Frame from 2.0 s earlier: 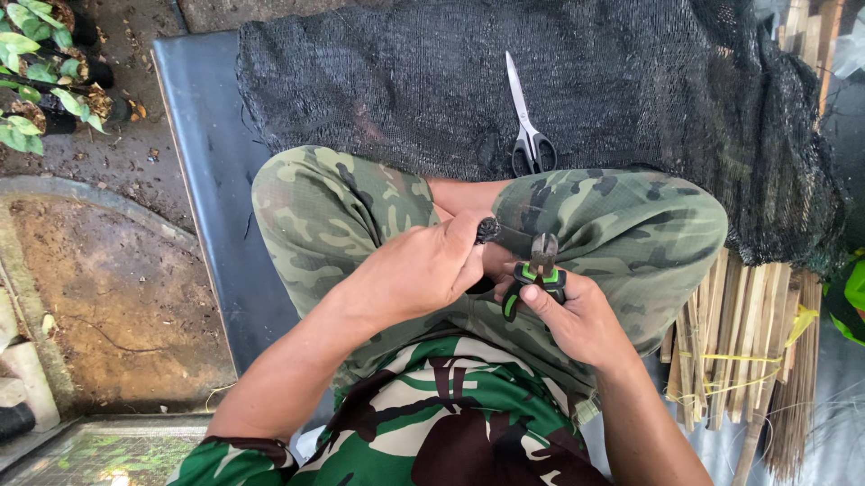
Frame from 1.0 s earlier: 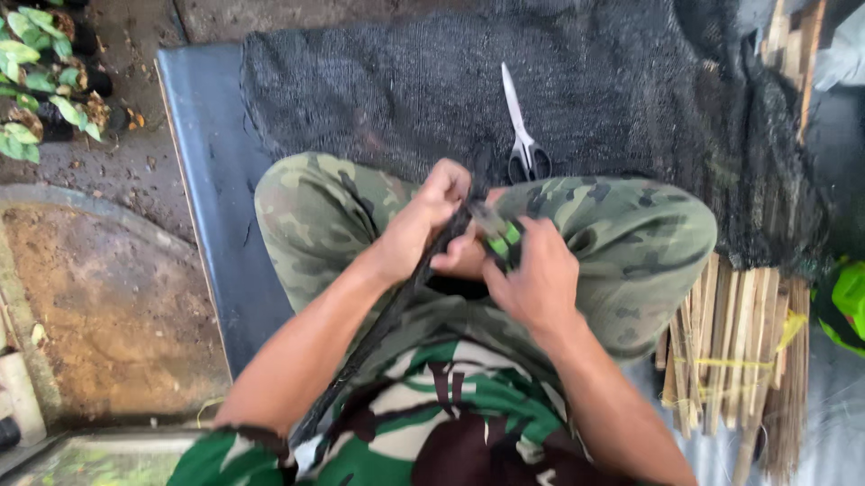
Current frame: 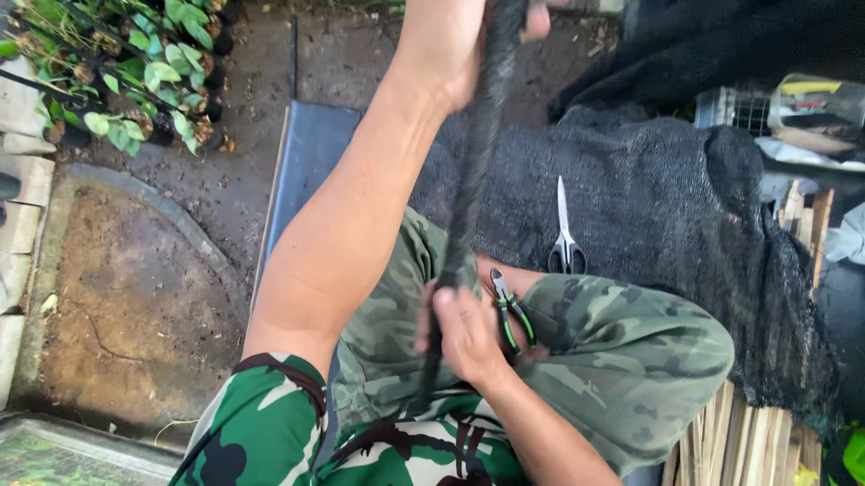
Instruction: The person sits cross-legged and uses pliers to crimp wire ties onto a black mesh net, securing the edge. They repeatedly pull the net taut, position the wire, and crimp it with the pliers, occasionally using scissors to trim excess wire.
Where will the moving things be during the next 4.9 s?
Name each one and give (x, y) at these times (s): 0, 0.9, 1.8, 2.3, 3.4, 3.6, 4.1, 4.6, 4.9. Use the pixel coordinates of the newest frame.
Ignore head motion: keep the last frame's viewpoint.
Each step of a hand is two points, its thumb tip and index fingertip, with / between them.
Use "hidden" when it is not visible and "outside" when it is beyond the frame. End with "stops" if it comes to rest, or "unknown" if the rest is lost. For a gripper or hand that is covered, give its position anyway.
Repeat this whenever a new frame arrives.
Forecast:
black mesh-wrapped stick: (473, 175) (487, 214) (496, 215) (491, 222) (465, 154) (458, 155) (434, 196) (391, 284) (412, 292)
right hand: (441, 286)/(426, 294) (505, 279)/(479, 282) (541, 257)/(498, 267) (540, 265)/(484, 292) (515, 277)/(508, 293) (509, 278)/(511, 285) (522, 296)/(513, 312) (514, 288)/(529, 291) (515, 272)/(532, 289)

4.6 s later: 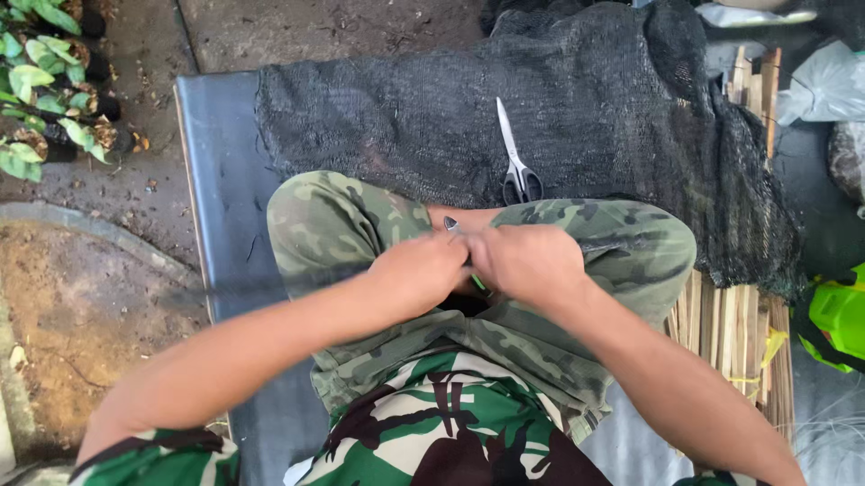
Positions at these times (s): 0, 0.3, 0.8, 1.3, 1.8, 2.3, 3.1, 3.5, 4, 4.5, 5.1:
black mesh-wrapped stick: (345, 279) (370, 282) (448, 256) (454, 260) (471, 259) (533, 264) (505, 247) (533, 248) (455, 263) (507, 225) (533, 298)
thin metal wire: hidden hidden hidden hidden hidden outside (627, 372) (579, 270) (583, 257) (570, 262) (554, 270)
left hand: (472, 275)/(459, 260) (478, 270)/(458, 263) (474, 269)/(462, 275) (475, 272)/(454, 262) (476, 271)/(468, 275) (524, 269)/(524, 284) (498, 247)/(501, 242) (512, 258)/(512, 257) (473, 243)/(482, 226) (497, 223)/(496, 220) (524, 282)/(528, 261)
right hand: (473, 253)/(491, 252) (472, 236)/(494, 248) (467, 242)/(492, 244) (464, 240)/(495, 249) (484, 243)/(510, 245) outside (649, 415)/(660, 400) (591, 293)/(591, 278) (594, 285)/(601, 276) outside (729, 366)/(731, 341)

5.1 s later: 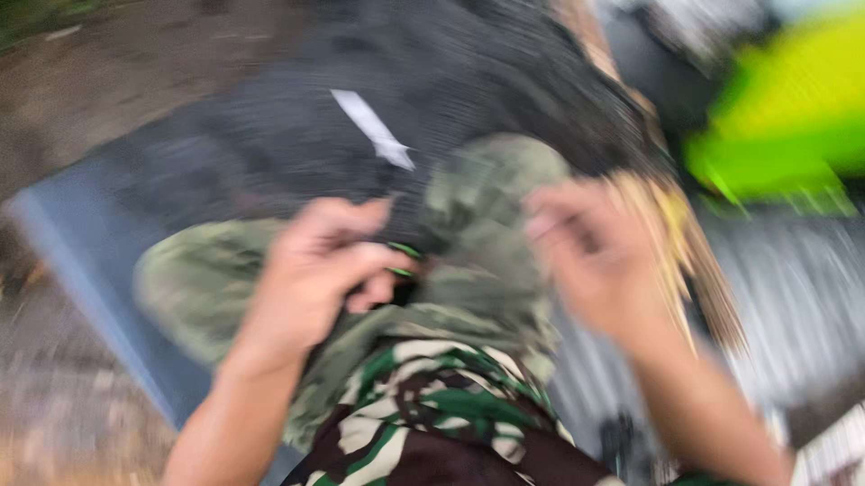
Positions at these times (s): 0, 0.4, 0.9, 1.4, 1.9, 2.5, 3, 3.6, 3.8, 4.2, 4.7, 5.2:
black mesh-wrapped stick: (385, 263) (388, 233) (395, 235) (395, 234) (393, 233) (377, 225) (370, 222) (369, 224) (376, 223) (376, 226) (365, 218) (357, 215)
thin metal wire: (414, 228) (404, 238) (406, 216) (406, 208) (402, 208) (393, 210) (389, 210) (389, 211) (392, 205) (388, 208) (383, 208) (372, 209)
left hand: (369, 254)/(363, 234) (352, 270)/(354, 243) (373, 264)/(381, 217) (378, 259)/(384, 213) (380, 258)/(387, 213) (363, 249)/(374, 207) (359, 247)/(358, 199) (352, 240)/(347, 206) (303, 288)/(288, 254) (306, 334)/(271, 283) (361, 218)/(361, 213) (352, 212)/(354, 201)
right hand: (568, 234)/(559, 212) (400, 240)/(389, 237) (404, 222)/(397, 217) (405, 212)/(398, 211) (401, 204)/(393, 207) (396, 218)/(384, 194) (400, 213)/(401, 214) (399, 210)/(404, 212) (402, 203)/(408, 205) (399, 205)/(405, 206) (394, 205)/(399, 205) (382, 207)/(384, 207)

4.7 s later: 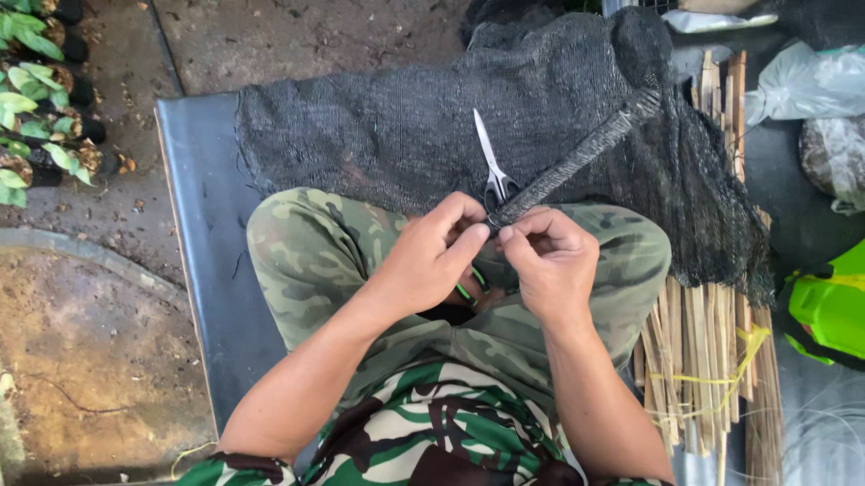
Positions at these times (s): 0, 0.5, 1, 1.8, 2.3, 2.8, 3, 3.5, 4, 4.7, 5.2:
green and black pliers: (468, 281) (468, 281) (468, 281) (468, 281) (468, 281) (468, 281) (468, 281) (450, 259) (534, 218) (491, 252) (476, 279)
black mesh-wrapped stick: (480, 232) (473, 226) (464, 228) (452, 230) (445, 233) (445, 231) (444, 230) (427, 218) (414, 217) (430, 231) (439, 222)
thin metal wire: (496, 229) (488, 226) (485, 227) (481, 229) (478, 233) (485, 233) (485, 235) (488, 232) (485, 256) (486, 236) (510, 230)
left hand: (483, 233)/(480, 227) (476, 223)/(477, 212) (479, 228)/(472, 207) (465, 225)/(465, 215) (456, 223)/(459, 216) (462, 225)/(453, 214) (462, 230)/(454, 221) (443, 214)/(436, 208) (432, 218)/(422, 207) (450, 227)/(444, 212) (453, 216)/(442, 209)
right hand: (508, 231)/(513, 234) (496, 228)/(498, 229) (490, 230)/(496, 225) (493, 233)/(489, 229) (489, 237)/(483, 233) (500, 236)/(497, 235) (505, 235)/(502, 238) (454, 298)/(469, 265) (519, 234)/(522, 224) (506, 243)/(502, 225) (460, 288)/(468, 278)

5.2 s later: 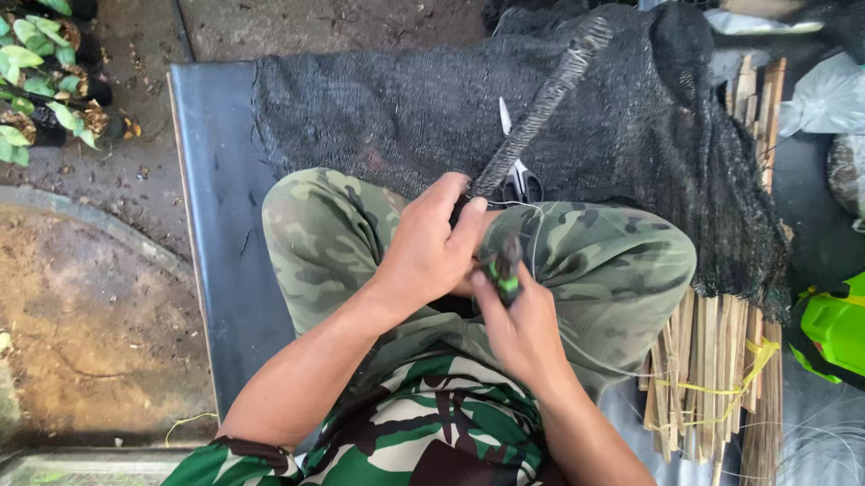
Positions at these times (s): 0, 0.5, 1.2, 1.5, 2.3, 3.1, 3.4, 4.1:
green and black pliers: (506, 271) (493, 252) (494, 249) (495, 249) (499, 259) (507, 261) (524, 234) (542, 221)
black mesh-wrapped stick: (462, 209) (464, 210) (466, 210) (467, 210) (473, 210) (457, 216) (464, 232) (466, 231)
thin metal wire: (535, 223) (535, 223) (537, 224) (537, 225) (545, 239) (507, 224) (495, 219) (496, 224)
left hand: (477, 204)/(465, 196) (479, 205)/(467, 195) (482, 204)/(471, 192) (482, 204)/(472, 192) (483, 196)/(473, 189) (483, 201)/(477, 214) (488, 208)/(485, 221) (489, 220)/(478, 209)
right hand: (478, 279)/(485, 269) (474, 253)/(484, 248) (475, 251)/(488, 252) (475, 252)/(484, 250) (480, 263)/(471, 267) (486, 265)/(501, 238) (510, 238)/(537, 204) (505, 226)/(502, 229)

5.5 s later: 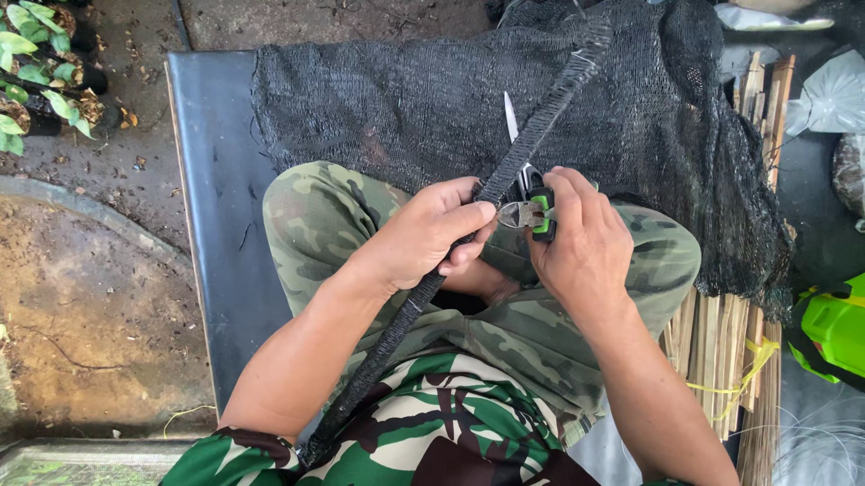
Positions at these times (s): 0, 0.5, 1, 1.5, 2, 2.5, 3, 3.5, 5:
green and black pliers: (537, 215) (539, 215) (513, 232) (490, 229) (492, 224) (493, 224) (485, 261) (476, 265) (467, 279)
black mesh-wrapped stick: (462, 232) (463, 232) (453, 222) (433, 214) (437, 215) (438, 214) (424, 222) (410, 232) (411, 232)
thin metal wire: (497, 209) (497, 210) (484, 198) (464, 192) (466, 189) (468, 189) hidden hidden hidden
left hand: (490, 206)/(484, 224) (491, 210)/(484, 226) (477, 200)/(472, 203) (459, 197)/(448, 194) (462, 197)/(457, 197) (460, 193)/(453, 201) (450, 218)/(441, 203) (442, 224)/(439, 208) (442, 225)/(439, 216)
right hand: (535, 219)/(553, 175) (541, 220)/(552, 183) (493, 235)/(508, 219) (475, 240)/(489, 207) (478, 231)/(500, 199) (474, 228)/(499, 204) (463, 290)/(472, 257) (469, 287)/(486, 245) (471, 295)/(452, 254)

